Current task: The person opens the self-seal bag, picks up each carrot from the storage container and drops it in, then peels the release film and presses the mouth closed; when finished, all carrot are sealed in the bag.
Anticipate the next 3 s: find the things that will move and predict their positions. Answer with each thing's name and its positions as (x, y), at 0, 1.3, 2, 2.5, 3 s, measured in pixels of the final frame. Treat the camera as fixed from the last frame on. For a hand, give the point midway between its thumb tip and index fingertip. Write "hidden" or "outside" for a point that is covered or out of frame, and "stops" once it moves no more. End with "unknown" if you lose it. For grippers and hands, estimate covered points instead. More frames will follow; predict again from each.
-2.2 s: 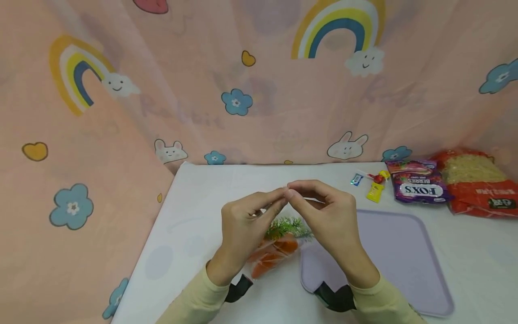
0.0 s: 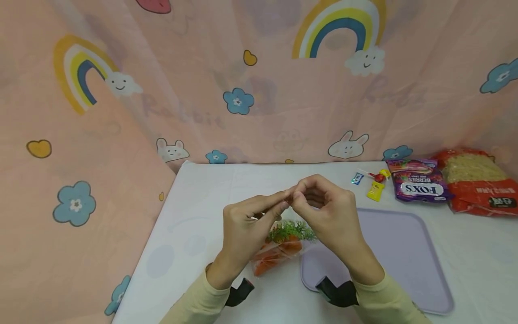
clear self-seal bag of toy carrots: (280, 239) (283, 239) (283, 236) (279, 234) (272, 230)
thin clear release film strip: hidden (294, 196) (296, 193) (309, 196) (336, 201)
left hand: (289, 201) (288, 203) (276, 197) (266, 193) (258, 190)
right hand: (299, 197) (306, 201) (318, 198) (335, 197) (368, 201)

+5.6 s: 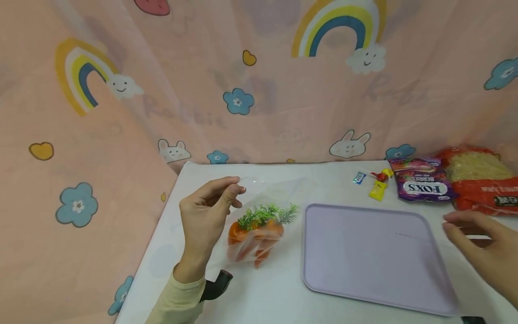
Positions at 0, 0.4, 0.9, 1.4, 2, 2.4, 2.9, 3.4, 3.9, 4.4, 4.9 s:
clear self-seal bag of toy carrots: (262, 221) (263, 223) (264, 219) (280, 213) (280, 210) (281, 213) (275, 214) (279, 212) (279, 218) (278, 214) (279, 209)
left hand: (239, 185) (238, 186) (235, 186) (223, 183) (242, 196) (243, 195) (234, 188) stops
right hand: (447, 222) (324, 214) (302, 206) (327, 192) (318, 198) (321, 195) (323, 189) (332, 182) (334, 190) stops

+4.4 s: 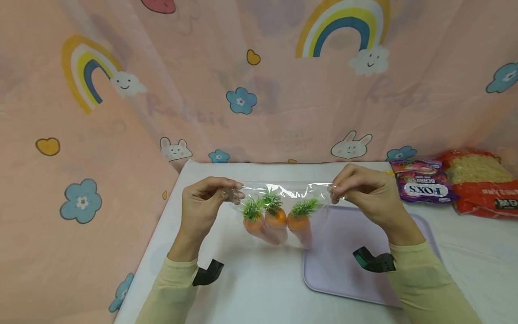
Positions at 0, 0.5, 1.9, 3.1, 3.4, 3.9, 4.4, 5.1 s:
clear self-seal bag of toy carrots: (281, 213) (282, 208) (282, 207) (265, 218) (264, 220) (261, 222) (251, 219) (246, 220)
left hand: (233, 188) (235, 187) (235, 188) (247, 193) (250, 195) (243, 200) (222, 192) (214, 190)
right hand: (339, 194) (340, 191) (340, 183) (259, 206) (259, 203) (270, 208) (291, 203) (296, 202)

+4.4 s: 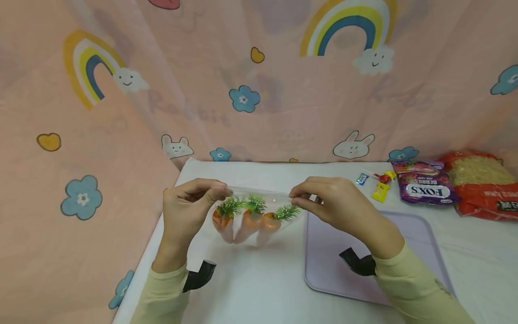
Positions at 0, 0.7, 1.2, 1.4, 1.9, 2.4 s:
clear self-seal bag of toy carrots: (253, 218) (249, 218) (258, 227) (258, 228) (255, 233) (255, 233)
right hand: (295, 203) (299, 202) (306, 201) (304, 195) (290, 192) unknown

